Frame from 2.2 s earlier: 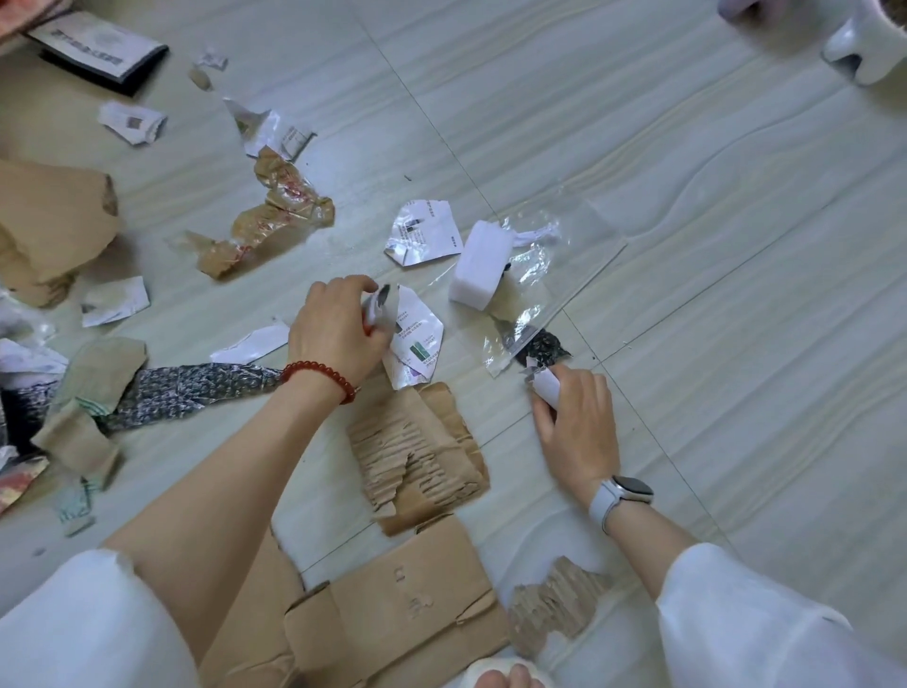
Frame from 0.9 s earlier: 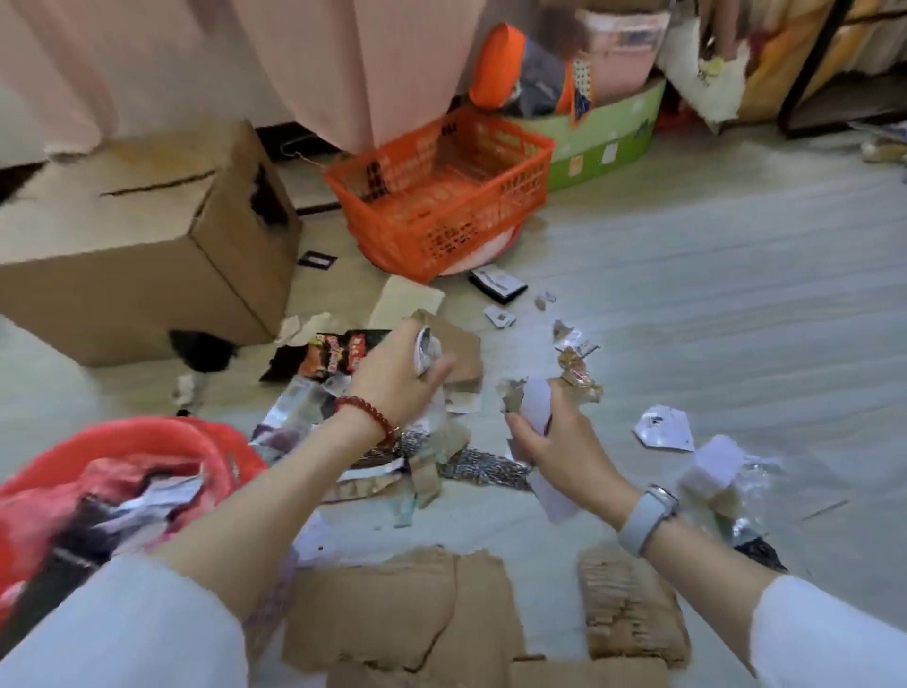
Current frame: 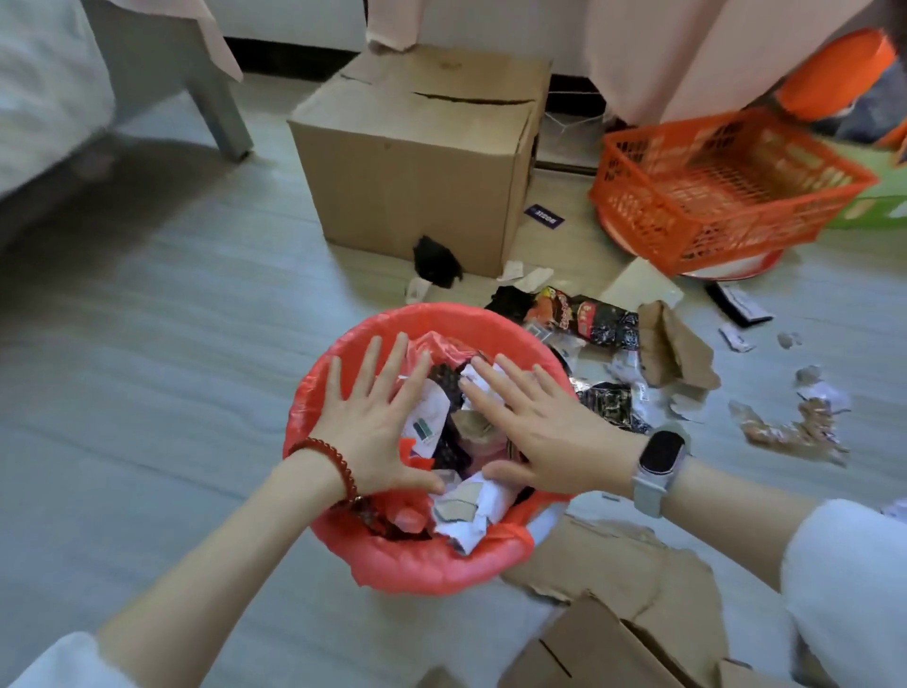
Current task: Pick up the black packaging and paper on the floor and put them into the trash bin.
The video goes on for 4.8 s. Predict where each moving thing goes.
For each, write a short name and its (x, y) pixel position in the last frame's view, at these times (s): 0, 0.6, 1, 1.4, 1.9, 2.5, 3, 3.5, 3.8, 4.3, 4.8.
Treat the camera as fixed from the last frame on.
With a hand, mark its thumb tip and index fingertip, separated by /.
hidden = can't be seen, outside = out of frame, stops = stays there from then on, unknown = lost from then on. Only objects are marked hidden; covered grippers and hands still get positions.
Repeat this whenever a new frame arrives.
white foam block: hidden hidden hidden hidden hidden outside outside (887, 562) (877, 572) (900, 577) (837, 543)
left hand: (450, 485)/(421, 342) (420, 508)/(428, 370) (420, 503)/(437, 391) (506, 340)/(508, 308) (835, 450)/(822, 446) (880, 605)/(851, 549) outside outside/(882, 532) (906, 583)/(880, 543) outside/(891, 551) (858, 530)/(838, 512)
right hand: (477, 464)/(464, 372) (461, 513)/(437, 399) (467, 470)/(453, 394) (555, 333)/(532, 323) outside outside outside outside outside outside outside

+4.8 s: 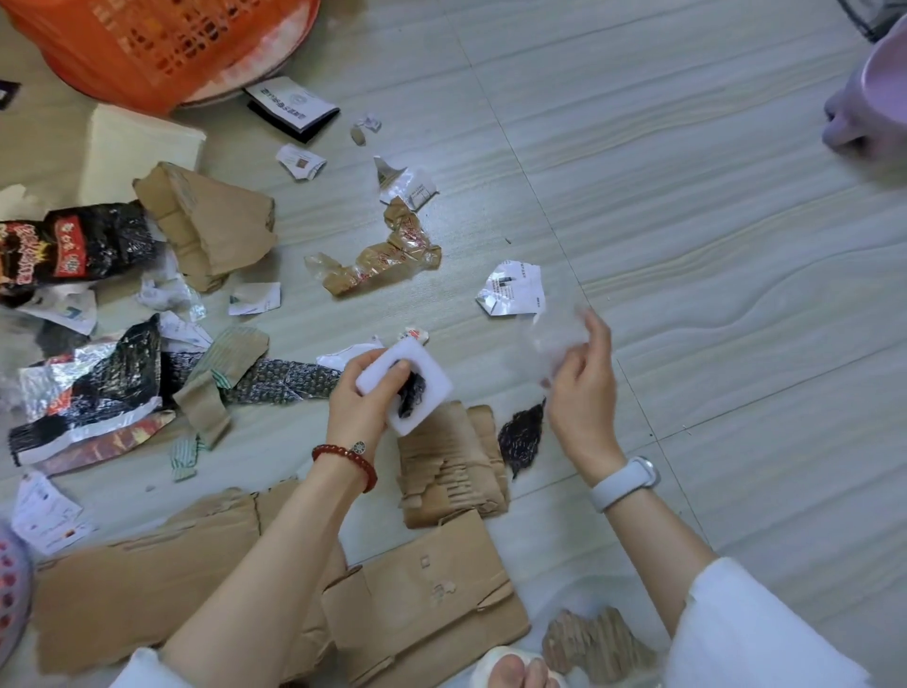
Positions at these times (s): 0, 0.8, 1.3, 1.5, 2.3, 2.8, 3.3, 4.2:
white foam block: (405, 383) (398, 411) (323, 384) (297, 398) hidden hidden hidden hidden
clear plastic bag: (550, 340) (577, 389) (549, 335) (509, 287) (461, 314) (398, 367) (225, 374) outside
small black plastic scrap: (522, 437) (541, 411) (546, 373) (503, 320) (458, 350) (404, 393) (382, 402) outside
long black bubble wrap strip: (276, 380) (276, 380) (276, 380) (323, 381) (246, 388) (254, 410) (142, 402) hidden
white paper strip: (344, 355) (344, 355) (344, 355) (344, 355) (344, 355) (349, 352) (346, 350) outside
left hand: (407, 363)/(394, 349) (399, 388)/(383, 374) (331, 378)/(315, 361) (309, 392)/(302, 390) (331, 386)/(321, 380) (277, 414)/(265, 429) (201, 418)/(185, 434) unknown
right hand: (571, 351)/(568, 304) (562, 409)/(588, 391) (569, 348)/(551, 325) (521, 295)/(525, 280) (476, 324)/(455, 278) (411, 362)/(380, 321) (383, 351)/(384, 350) outside

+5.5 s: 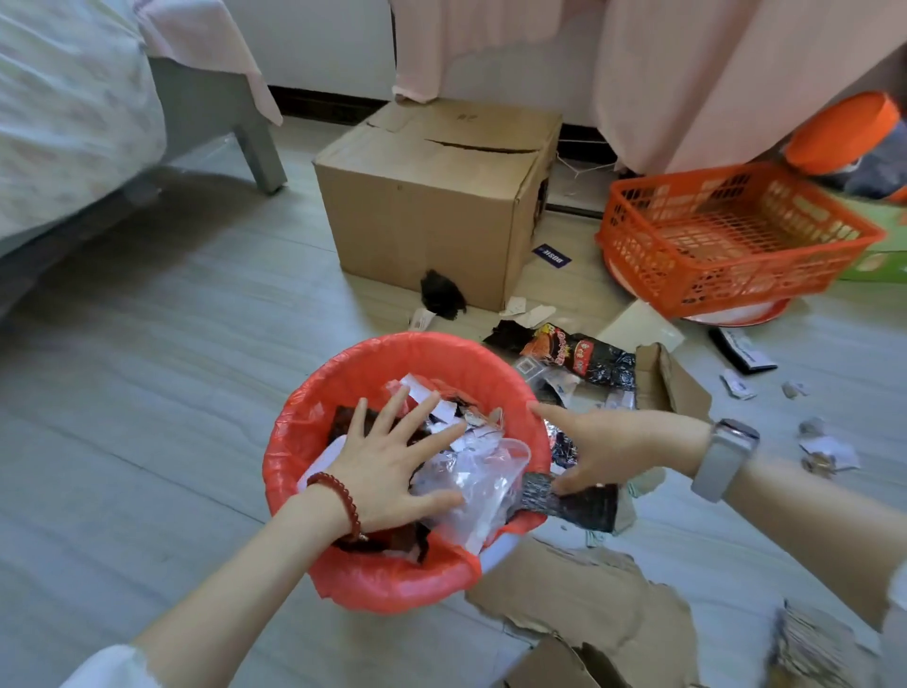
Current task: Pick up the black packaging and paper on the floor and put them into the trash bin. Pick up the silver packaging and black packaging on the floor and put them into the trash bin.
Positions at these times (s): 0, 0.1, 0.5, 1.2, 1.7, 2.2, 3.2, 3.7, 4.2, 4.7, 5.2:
trash bin with red liner: (407, 471) (407, 471) (407, 471) (407, 471) (323, 448) (295, 436) stops
long black bubble wrap strip: (560, 499) (554, 473) (307, 433) stops
black wrapper with white stripe: (581, 449) (581, 449) (581, 449) (581, 449) (581, 449) (581, 449) (583, 450) (491, 505) (448, 535) (497, 474) (433, 507)
white printed paper slip: (510, 499) (510, 499) (510, 499) (510, 499) (510, 499) (510, 499) (510, 499) (510, 499) (504, 490) (509, 493) (497, 479)
brown tape piece with green print: (624, 503) (624, 503) (624, 503) (624, 503) (624, 503) (624, 503) (624, 503) (624, 503) (604, 520) hidden hidden
left hand: (460, 494)/(467, 415) (458, 499)/(462, 418) (410, 494)/(382, 384) (434, 489)/(421, 416) (367, 433)/(371, 382) (499, 324)/(502, 307) (589, 466)/(573, 407) (526, 461)/(533, 448) (507, 481)/(494, 453) (515, 504)/(507, 480) (480, 504)/(495, 490)
right hand: (541, 482)/(523, 397) (532, 452)/(516, 395) (434, 500)/(419, 440) (452, 468)/(446, 432) (417, 422)/(416, 382) (559, 361)/(544, 354) (621, 443)/(606, 441) (625, 458)/(620, 453) (607, 520)/(614, 491) (602, 459)/(583, 435) (558, 478)/(550, 448)

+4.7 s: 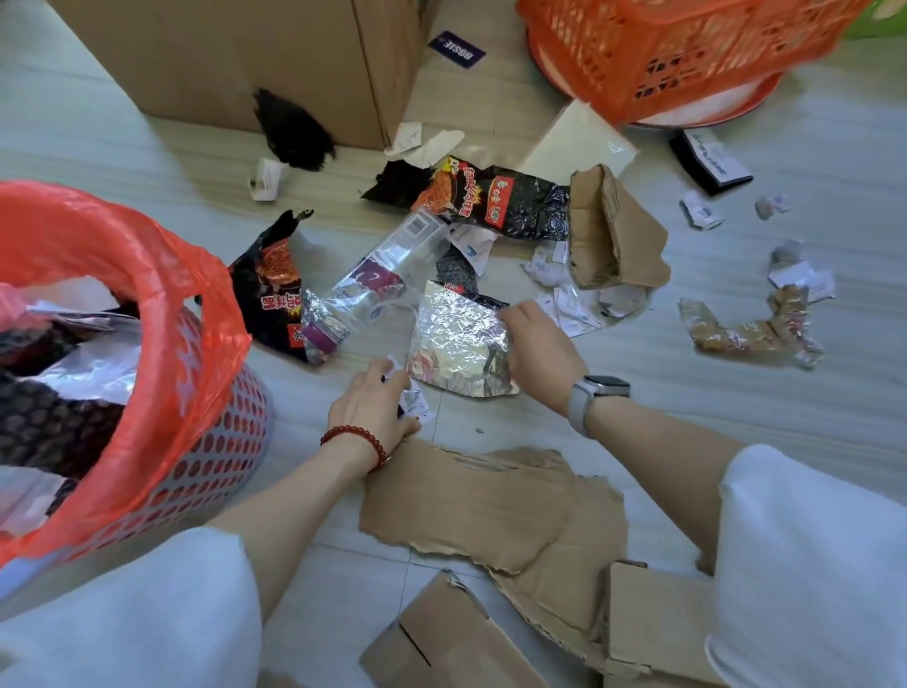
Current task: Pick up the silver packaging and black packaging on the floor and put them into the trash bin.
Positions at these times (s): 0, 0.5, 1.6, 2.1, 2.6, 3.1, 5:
black wrapper with white stripe: (391, 380) (308, 438) (318, 453) (339, 439) (338, 183) outside hidden
silver foil wrapper: (462, 343) (451, 340) (507, 347) (515, 342) (488, 200) (78, 218) (13, 388)
white printed paper slip: (411, 400) (395, 385) (417, 391) (436, 397) (365, 176) hidden hidden
brown tape piece with green print: hidden hidden hidden hidden (517, 224) (148, 304) hidden
left hand: (418, 413)/(407, 385) (375, 420)/(390, 401) (428, 421)/(405, 353) (435, 391)/(431, 379) (366, 155)/(366, 154) (11, 437)/(3, 442) (140, 456)/(103, 333)
right hand: (522, 342)/(499, 313) (471, 371)/(461, 334) (534, 376)/(515, 369) (539, 372)/(527, 369) (508, 243)/(503, 235) (199, 306)/(125, 282) (182, 382)/(163, 324)

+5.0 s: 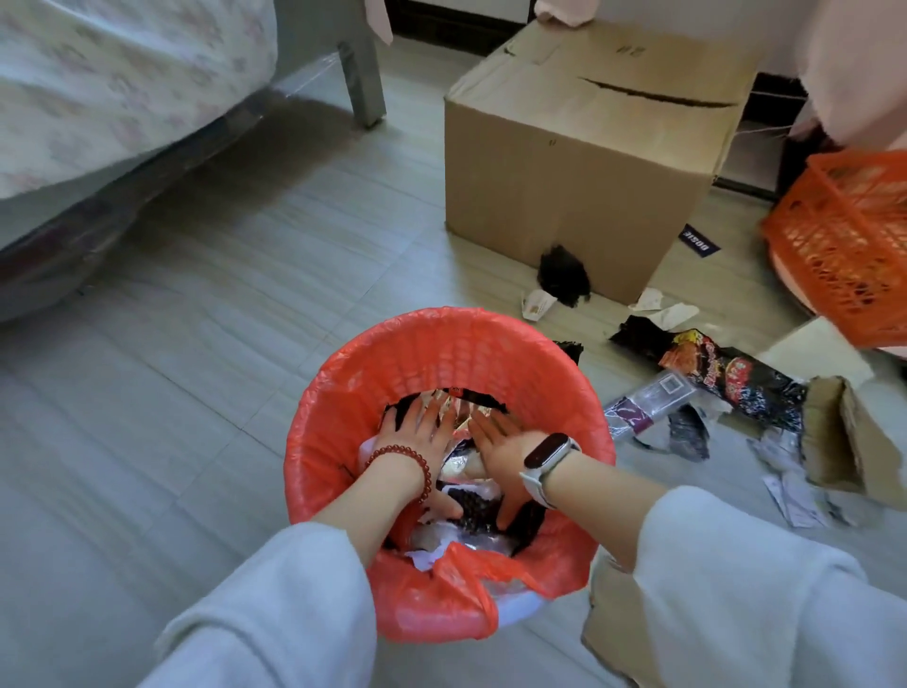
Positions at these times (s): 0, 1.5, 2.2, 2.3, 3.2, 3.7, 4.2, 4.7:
clear bottle with purple cap: hidden (649, 409) (735, 561) stops
black and orange noodle packet: (720, 373) (720, 373) (720, 373) (720, 373) (683, 388) (815, 294) (631, 325) (443, 454)
torn black noodle packet with foil lining: (549, 397) (549, 397) (549, 397) (549, 397) (621, 455) (803, 320) (491, 360) (383, 407)
left hand: (461, 509)/(449, 402) (635, 434)/(616, 390) (709, 490)/(685, 447) (637, 430)/(630, 373) (615, 471)/(627, 448) (727, 329)/(780, 276) (446, 356)/(471, 300) (359, 406)/(379, 400)
right hand: (490, 458)/(480, 406) (688, 500)/(681, 475) (814, 422)/(806, 404) (773, 408)/(769, 380) (743, 429)/(733, 404) (862, 365)/(852, 309) (727, 304)/(676, 290) (481, 433)/(441, 435)

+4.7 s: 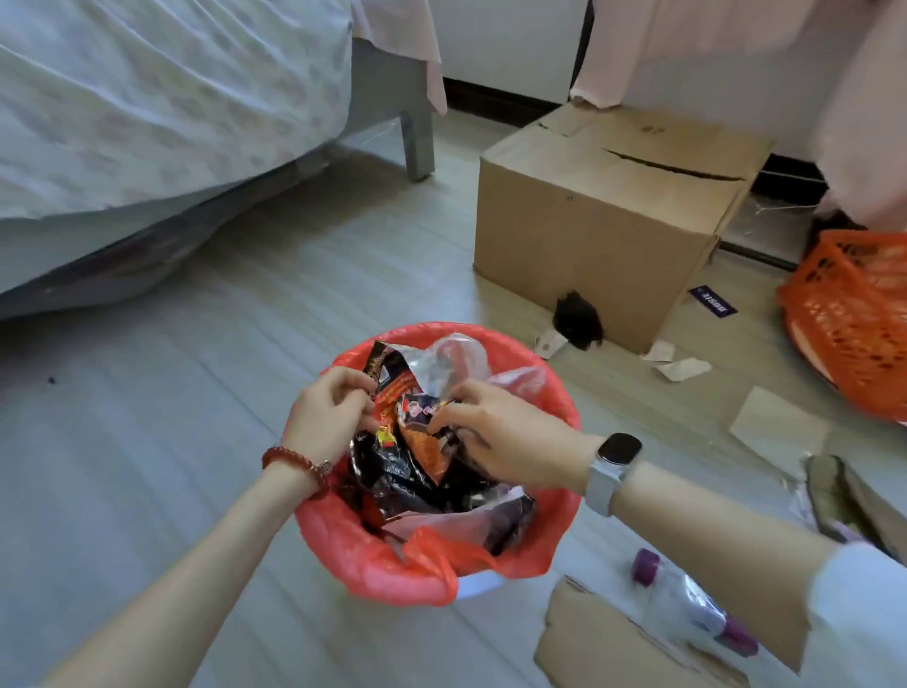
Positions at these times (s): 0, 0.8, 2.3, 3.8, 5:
black and orange noodle packet: (429, 440) (438, 405) (438, 405) hidden hidden
torn black noodle packet with foil lining: (385, 397) (394, 465) hidden hidden hidden
short black bubble wrap piece: (715, 502) (715, 502) (715, 502) (753, 552) hidden
folded white label scrap: (827, 587) (827, 587) (827, 587) (835, 580) (777, 566)
left hand: (364, 393)/(382, 389) (426, 403)/(419, 357) (566, 340)/(576, 312) (724, 530)/(749, 532) (777, 576)/(749, 539)
right hand: (467, 430)/(433, 428) (479, 486)/(442, 406) (621, 372)/(597, 359) (887, 629)/(864, 615) (875, 551)/(846, 517)

